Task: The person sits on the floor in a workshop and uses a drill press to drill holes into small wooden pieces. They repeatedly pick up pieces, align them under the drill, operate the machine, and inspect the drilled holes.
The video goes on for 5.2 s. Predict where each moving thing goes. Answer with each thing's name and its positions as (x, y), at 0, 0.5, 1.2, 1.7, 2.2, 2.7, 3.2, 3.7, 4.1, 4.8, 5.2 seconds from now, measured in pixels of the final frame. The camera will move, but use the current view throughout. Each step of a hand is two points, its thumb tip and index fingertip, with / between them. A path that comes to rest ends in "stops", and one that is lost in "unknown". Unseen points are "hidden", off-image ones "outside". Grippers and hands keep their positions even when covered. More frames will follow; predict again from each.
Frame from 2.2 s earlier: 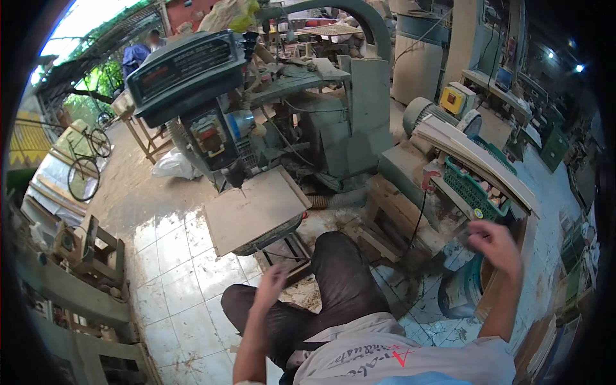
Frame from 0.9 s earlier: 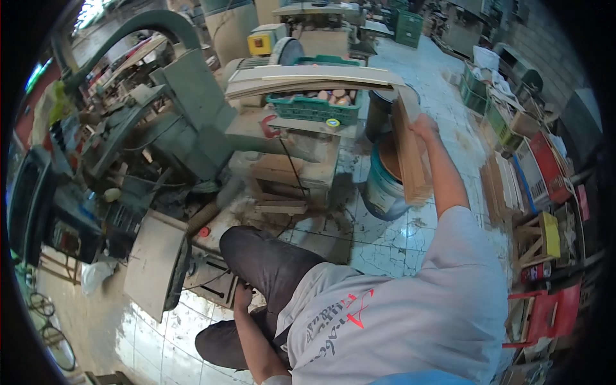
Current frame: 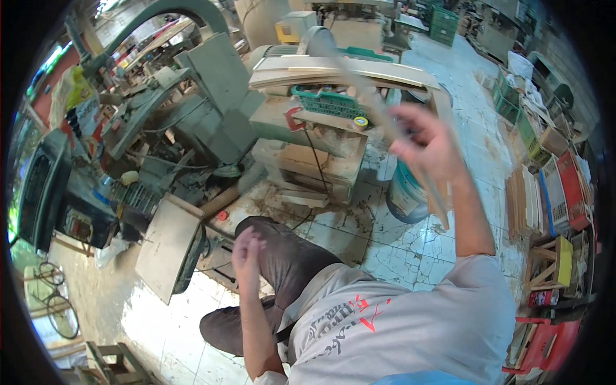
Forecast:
curved wooden slat: (390, 125) (293, 253) (297, 264) (298, 264) (296, 264) (294, 265) (298, 268) (297, 271) stops
bundle of curved wooden templates: (342, 73) (342, 73) (330, 72) (332, 70) (342, 72) (353, 75) (398, 87) (271, 184) (314, 228) (346, 231) (349, 235)
left hand: (255, 240)/(251, 229) (251, 265)/(255, 243) (261, 267)/(269, 254) (263, 266)/(269, 254) (263, 267)/(269, 253) (261, 268)/(269, 254) (258, 269)/(269, 254) (257, 274)/(267, 256) (262, 277)/(270, 259) stops
right hand: (394, 150)/(388, 112) (308, 213)/(290, 180) (351, 87)/(339, 55) (340, 84)/(340, 53) unknown

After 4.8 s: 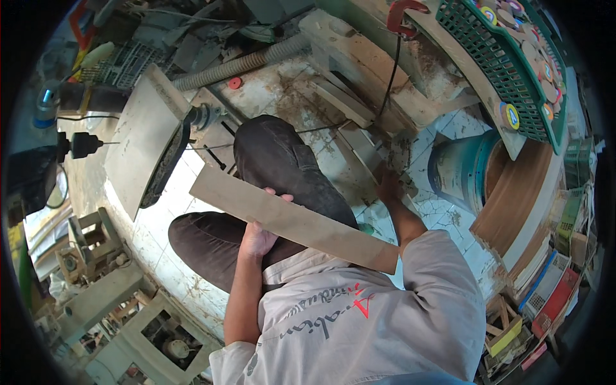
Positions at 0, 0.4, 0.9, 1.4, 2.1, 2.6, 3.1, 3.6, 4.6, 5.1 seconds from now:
curved wooden slat: (293, 220) (294, 219) (267, 231) (255, 247) (265, 233) (262, 230) (269, 229) (263, 226) (264, 234) (206, 273)
wooden drilling jig with edge strips: hidden hidden (341, 129) (285, 197) (309, 204) (309, 204) (309, 204) (309, 204) (309, 204) (242, 205)
black power cord with socket strip: (393, 75) (393, 75) (393, 75) (393, 75) outside outside outside outside outside outside
left hand: (255, 224)/(272, 190) (254, 222)/(273, 188) (236, 249)/(255, 195) (222, 264)/(233, 219) (231, 244)/(254, 212) (232, 241)/(255, 212) (229, 236)/(252, 209) (229, 234)/(253, 207) (229, 247)/(247, 211) (208, 305)/(208, 242)
right hand: (377, 184)/(386, 162) (383, 194)/(393, 171) (361, 178)/(373, 140) (310, 208)/(293, 170) (288, 10)/(296, 19) outside unknown

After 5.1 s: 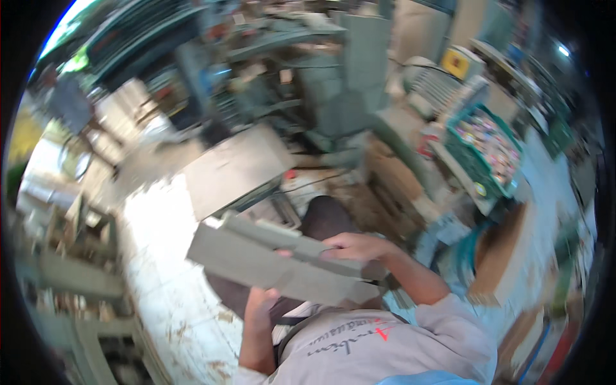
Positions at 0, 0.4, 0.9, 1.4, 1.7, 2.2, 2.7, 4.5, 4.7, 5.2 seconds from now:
curved wooden slat: (279, 272) (263, 266) (244, 262) (254, 278) (257, 275) (251, 253) (297, 221) (256, 243) (255, 244) (250, 246)
wooden drilling jig with edge strips: (303, 248) (260, 245) (260, 245) (279, 237) (285, 229) (276, 245) (263, 249) (259, 259) stops
left hand: (275, 294)/(284, 254) (264, 269)/(268, 250) (265, 277)/(265, 248) (245, 300)/(262, 251) (236, 295)/(257, 245) (236, 263)/(262, 234) (245, 243)/(205, 236) (201, 253)/(225, 214) stops
right hand: (324, 257)/(316, 259) (307, 291)/(290, 251) (306, 301)/(285, 265) (328, 257)/(327, 254) (327, 244)/(326, 241) (312, 295)/(299, 258) (348, 260)/(325, 248) (328, 273)/(314, 253) (326, 274)/(312, 254) (321, 280)/(307, 256)

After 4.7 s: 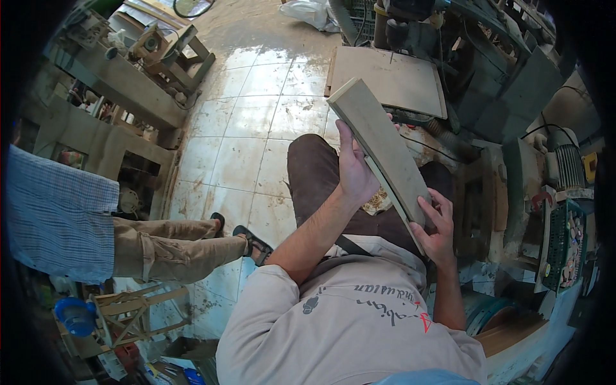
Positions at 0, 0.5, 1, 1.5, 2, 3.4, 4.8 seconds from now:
curved wooden slat: (385, 152) (380, 150) (381, 152) (379, 151) (383, 158) (377, 155) (373, 169)
wooden drilling jig with edge strips: (373, 167) (370, 167) (373, 170) (370, 168) (371, 172) (366, 170) (362, 187)
left hand: (332, 122)/(378, 106) (329, 121)/(377, 103) (331, 121)/(379, 104) (330, 121)/(379, 107) (329, 120)/(375, 107) (327, 124)/(373, 108) (364, 144)/(366, 110)
right hand: (413, 227)/(419, 200) (404, 228)/(413, 198) (407, 228)/(415, 199) (404, 230)/(412, 200) (406, 234)/(414, 205) (402, 232)/(408, 206) (403, 217)/(411, 196)

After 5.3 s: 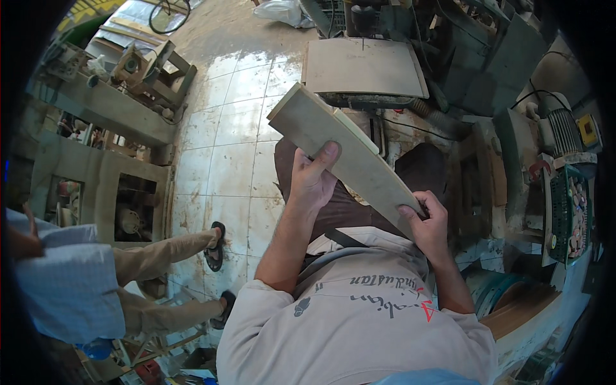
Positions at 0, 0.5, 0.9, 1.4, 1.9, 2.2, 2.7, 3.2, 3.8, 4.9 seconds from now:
curved wooden slat: (348, 162) (347, 159) (349, 166) (345, 168) (349, 178) (339, 170) (345, 128) (367, 117) (376, 116) (351, 141)
wooden drilling jig with edge strips: (354, 133) (353, 128) (349, 186) (340, 184) (343, 189) (334, 186) (350, 167) (355, 153) (365, 159) (342, 160)
left hand: (327, 146)/(332, 127) (317, 132)/(324, 116) (269, 114)/(270, 108) (280, 120)/(281, 104) (279, 129)/(282, 125) (272, 123)/(273, 111) (357, 129)/(339, 90) (374, 179)/(368, 141) (376, 182)/(372, 141) (292, 91)/(297, 87)
right hand: (400, 209)/(409, 200) (401, 212)/(408, 200) (423, 199)/(422, 200) (414, 198)/(407, 207) (407, 216)/(396, 191) (404, 227)/(394, 192) (363, 202)/(368, 135) (378, 199)/(392, 132) (384, 201)/(403, 139) (390, 176)/(379, 158)

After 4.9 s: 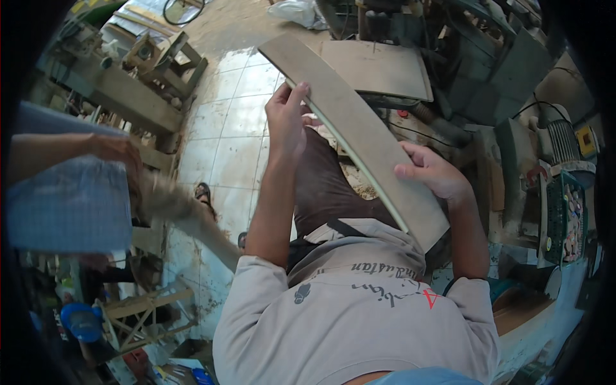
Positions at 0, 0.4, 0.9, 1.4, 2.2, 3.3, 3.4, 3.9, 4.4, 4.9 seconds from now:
curved wooden slat: (358, 133) (369, 145) (353, 168) (329, 172) (278, 167) (299, 122) (305, 117) (365, 93) (374, 95) (377, 95)
wooden drilling jig with edge strips: (348, 150) (357, 155) (341, 180) (315, 181) (276, 207) (294, 141) (297, 136) (344, 98) (351, 101) (353, 103)
left hand: (307, 83)/(311, 81) (305, 90)/(306, 89) (291, 156)/(321, 144) (243, 163)/(293, 151) (202, 169)/(232, 136) (277, 123)/(290, 92) (276, 121)/(292, 83) (355, 115)/(344, 77) (360, 119)/(345, 74) (362, 124)/(350, 79)
right hand: (393, 166)/(383, 151) (380, 138)/(371, 147) (343, 140)/(330, 155) (317, 142)/(303, 156) (307, 214)/(306, 162) (322, 170)/(320, 119) (324, 167)/(327, 116) (360, 135)/(374, 70) (369, 134)/(382, 74) (372, 135)/(386, 73)

